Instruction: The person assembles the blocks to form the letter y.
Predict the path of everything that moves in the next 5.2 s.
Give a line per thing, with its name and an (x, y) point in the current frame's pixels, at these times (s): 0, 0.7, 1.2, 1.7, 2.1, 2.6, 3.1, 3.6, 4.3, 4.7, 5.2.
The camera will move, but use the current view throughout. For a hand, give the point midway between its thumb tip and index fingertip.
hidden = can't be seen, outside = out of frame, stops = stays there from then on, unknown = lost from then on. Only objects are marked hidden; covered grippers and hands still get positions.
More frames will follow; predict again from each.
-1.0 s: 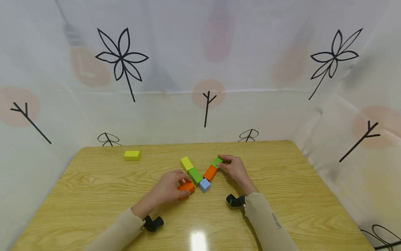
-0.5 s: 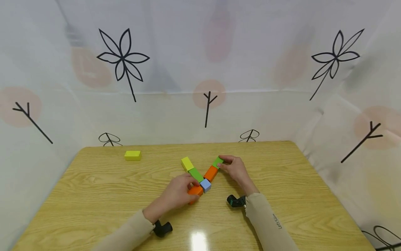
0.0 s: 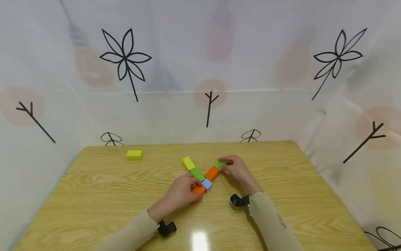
yellow block: (135, 155) (135, 155) (135, 155) (135, 155) (135, 155) (135, 155) (135, 154) (135, 155) (135, 156) (136, 157) (144, 162)
left hand: (208, 193) (208, 194) (207, 194) (208, 194) (205, 190) (171, 163) (144, 153) (143, 156) (142, 158) (143, 158) (151, 163)

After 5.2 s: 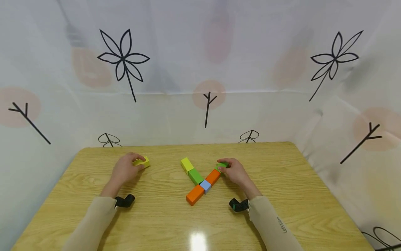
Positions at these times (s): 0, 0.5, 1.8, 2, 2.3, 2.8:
yellow block: (142, 163) (155, 173) (177, 201) (179, 204) (181, 206) (182, 208)
left hand: (149, 164) (162, 175) (185, 204) (188, 207) (193, 207) (198, 205)

